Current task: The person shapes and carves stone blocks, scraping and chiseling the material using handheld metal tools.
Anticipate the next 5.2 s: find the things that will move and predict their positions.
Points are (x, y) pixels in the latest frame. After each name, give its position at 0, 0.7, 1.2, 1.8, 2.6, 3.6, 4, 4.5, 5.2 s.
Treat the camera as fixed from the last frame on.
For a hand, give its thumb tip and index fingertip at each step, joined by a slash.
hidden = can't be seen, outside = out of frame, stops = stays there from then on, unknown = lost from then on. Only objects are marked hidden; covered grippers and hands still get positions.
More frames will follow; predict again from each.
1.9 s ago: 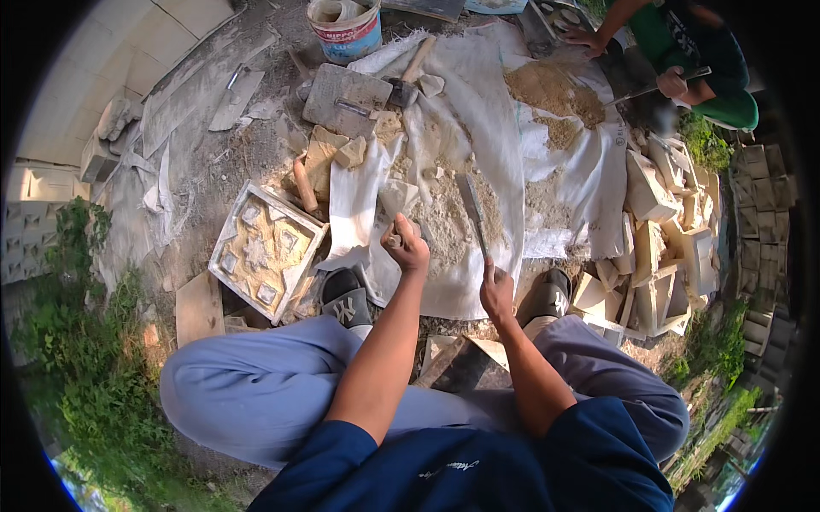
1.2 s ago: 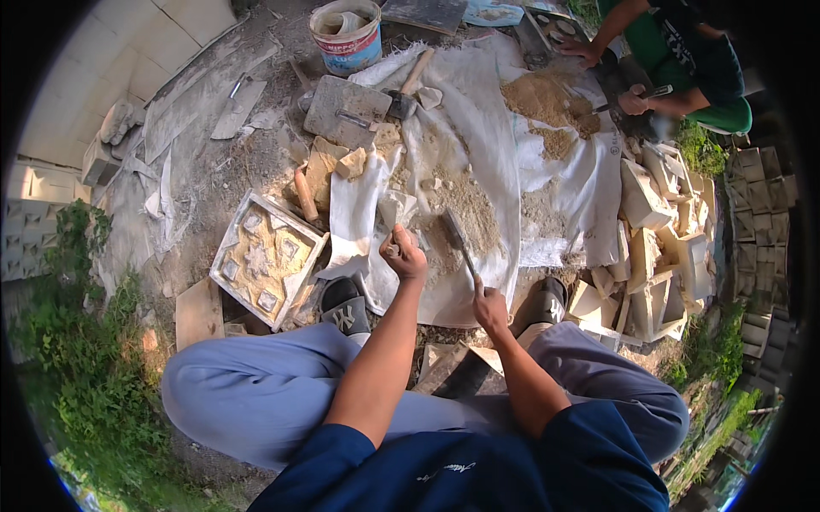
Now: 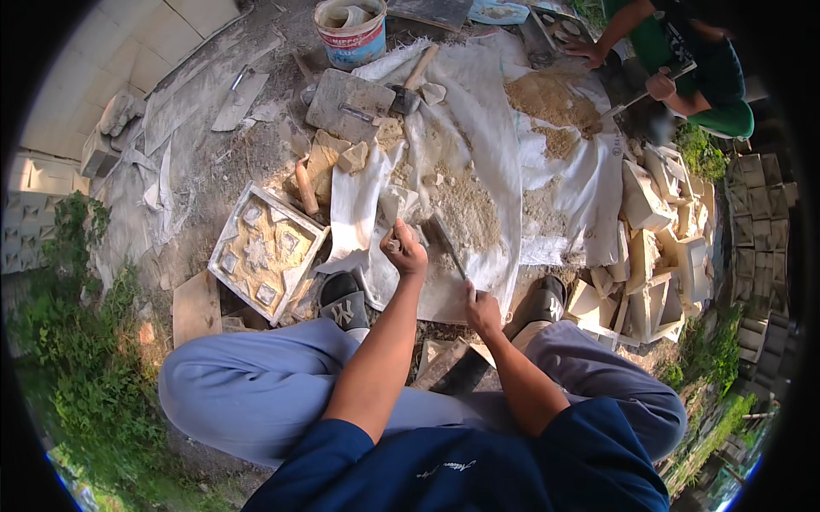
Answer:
long metal chisel with wide flat blade: (452, 252) (488, 219) (486, 237) (505, 218) stops
green-handled metal scraper: hidden hidden (410, 240) (415, 240) (456, 256) (485, 176) (473, 226) (487, 199) (503, 228)
left hand: (398, 218)/(409, 241) (396, 217)/(407, 241) (388, 220)/(404, 241) (424, 242)/(423, 233) (465, 270)/(466, 252) (422, 264)/(400, 241) stops
right hand: (470, 283)/(473, 303) (492, 256)/(489, 282) (498, 258)/(499, 284) (517, 231)/(514, 238) (474, 273)/(474, 260) (503, 198)/(504, 185) (495, 240)/(493, 224) (503, 220)/(505, 206) (504, 256)/(510, 249)

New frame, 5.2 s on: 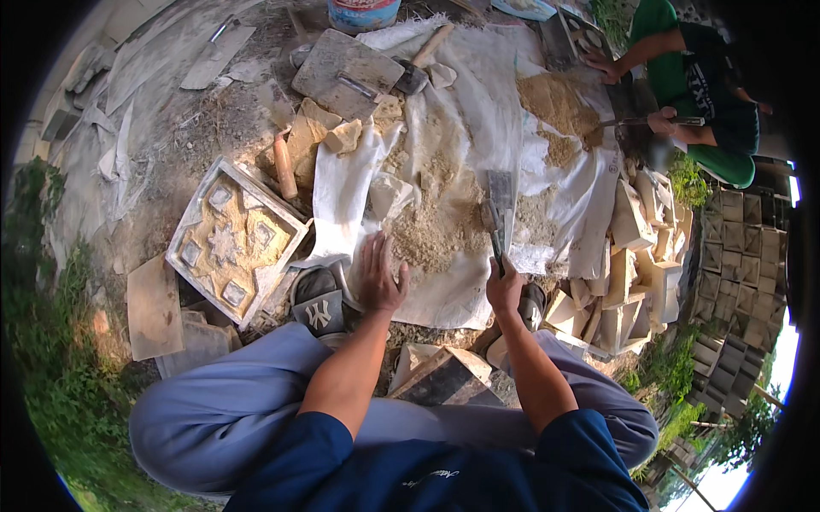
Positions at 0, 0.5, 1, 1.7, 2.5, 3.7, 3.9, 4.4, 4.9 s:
green-handled metal scraper: (493, 233) (452, 244) (451, 247) (452, 247) (466, 269) (441, 243) (435, 231) (386, 253) (413, 236)
wooden-handled trowel: (288, 156) (288, 156) (284, 141) (291, 142) (464, 219) (492, 239) (489, 227) (451, 227) (468, 219)
left hand: (404, 263)/(387, 237) (404, 252)/(388, 227) (293, 142)/(273, 125) (293, 153)/(280, 139) (442, 249)/(447, 222) (453, 253)/(438, 255) (437, 248)/(427, 251) (391, 271)/(383, 277) (412, 255)/(402, 258)
right hand: (490, 261)/(496, 254) (463, 264)/(470, 270) (472, 249)/(472, 270) (471, 252)/(468, 269) (487, 226)/(473, 221) (493, 250)/(495, 231) (486, 239)/(490, 224) (447, 248)/(469, 231) (462, 240)/(484, 222)

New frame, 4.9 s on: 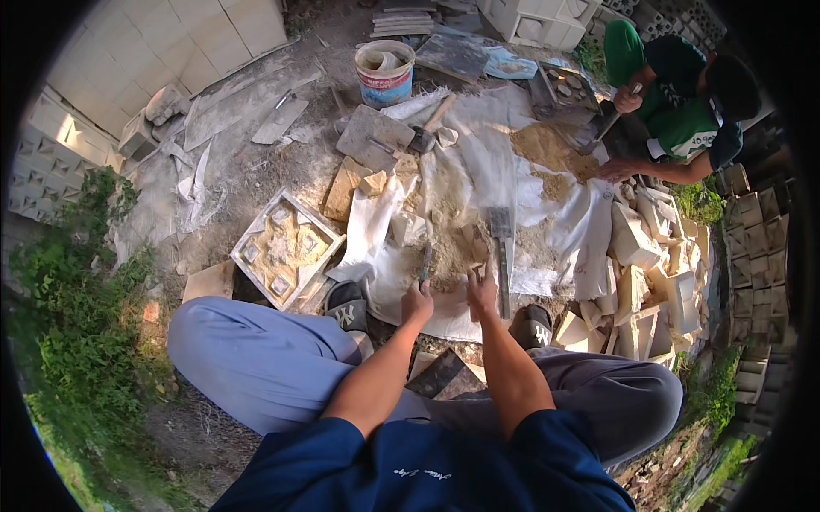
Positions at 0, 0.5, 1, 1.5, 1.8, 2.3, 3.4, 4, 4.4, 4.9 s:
green-handled metal scraper: (425, 265) (420, 258) (414, 247) (414, 246) (416, 246) (421, 246) (426, 252) (428, 255) (418, 249) (425, 253)
wooden-handled trowel: (474, 253) (457, 253) stops
left hand: (424, 280)/(418, 286) (418, 278)/(410, 279) (407, 258)/(397, 266) (414, 263)/(405, 269) (415, 262)/(404, 268) stops
right hand: (469, 271)/(488, 255) (456, 274)/(472, 251) (449, 272)/(466, 248) (454, 276)/(471, 251) (452, 277)/(472, 252) (453, 276)/(472, 252) (453, 272)/(464, 260) (453, 272)/(464, 262) stops

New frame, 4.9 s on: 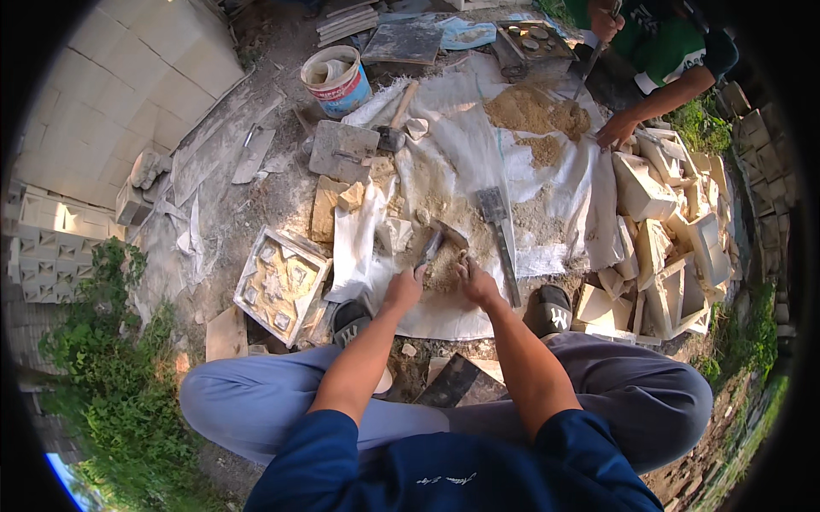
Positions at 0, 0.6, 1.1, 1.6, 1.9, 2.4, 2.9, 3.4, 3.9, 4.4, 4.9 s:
green-handled metal scraper: (428, 252) (435, 253) (439, 257) (435, 254) (442, 255) (442, 251) (443, 251) (449, 258) (464, 264) stops
wooden-handled trowel: (457, 243) (459, 243) (475, 251) (472, 251) (473, 251) (474, 249) (476, 250) (484, 247) (487, 256) stops
left hand: (424, 264)/(414, 270) (427, 267)/(417, 275) (431, 267)/(420, 274) (432, 267)/(420, 273) (436, 268)/(423, 274) (436, 268)/(423, 274) (437, 268)/(422, 275) (441, 270)/(426, 278) (448, 275)/(433, 280) stops
right hand: (461, 268)/(470, 256) (462, 266)/(471, 258) (474, 277)/(482, 279) (471, 276)/(479, 281) (472, 273)/(479, 280) (471, 271)/(477, 278) (473, 269)/(477, 279) (480, 271)/(485, 282) (479, 277)/(482, 290) stops

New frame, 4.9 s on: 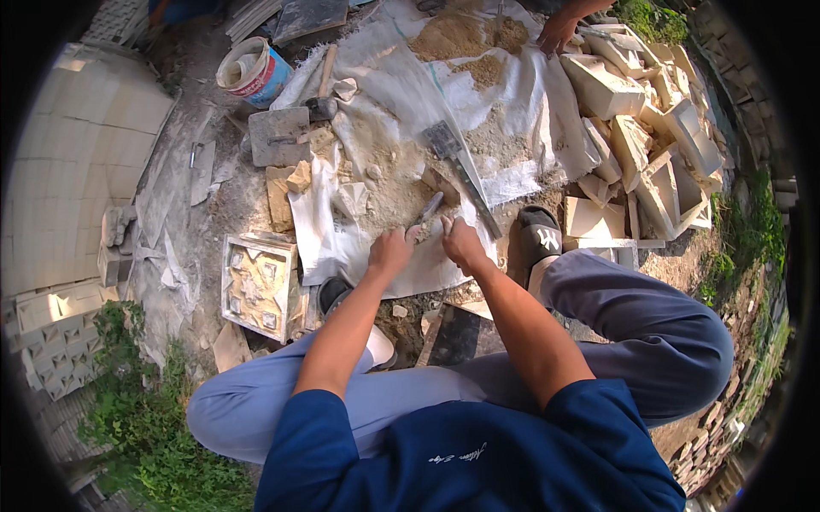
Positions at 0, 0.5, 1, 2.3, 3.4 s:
green-handled metal scraper: (425, 214) (414, 215) (403, 216) (405, 208) (403, 200)
left hand: (413, 228)/(400, 236) (406, 229)/(394, 239) (405, 233)/(394, 243) (400, 226)/(390, 235) (401, 216)/(391, 229)

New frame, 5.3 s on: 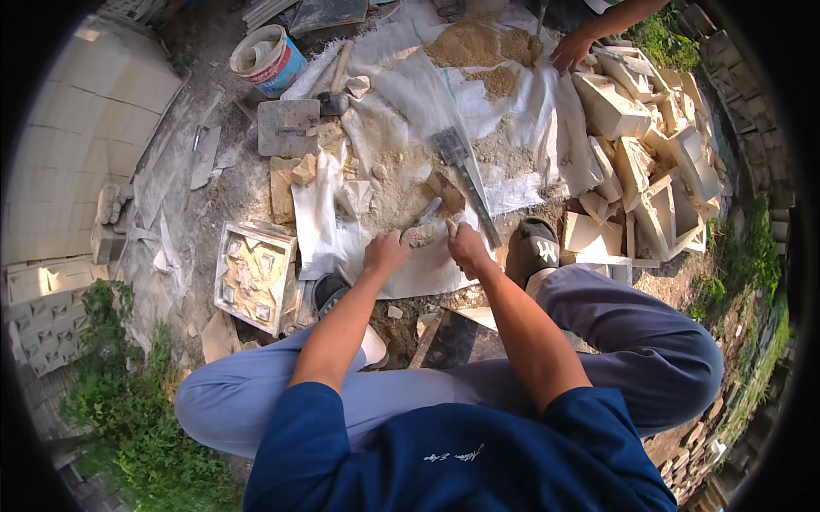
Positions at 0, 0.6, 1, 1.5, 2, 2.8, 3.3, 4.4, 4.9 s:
green-handled metal scraper: (420, 218) (418, 220) (418, 218) (415, 213) (408, 209) (388, 199) (388, 208) (400, 221) (396, 217)
wooden-handled trowel: (448, 200) (449, 202) (449, 205) (450, 201) (448, 203) (445, 200) (439, 173) (428, 186) (428, 186)
left hand: (408, 233)/(395, 244) (413, 233)/(400, 241) (409, 230)/(395, 242) (406, 226)/(392, 236) (400, 221)/(385, 233) (386, 217)/(374, 226) (383, 223)/(372, 237) (391, 236)/(382, 247) (390, 232)/(381, 247)
right hand: (445, 221)/(452, 240) (447, 221)/(456, 240) (448, 222)/(454, 240) (451, 222)/(456, 237) (449, 222)/(457, 236) (449, 223)/(456, 239) (441, 197)/(451, 209) (433, 210)/(441, 227) (434, 210)/(441, 225)

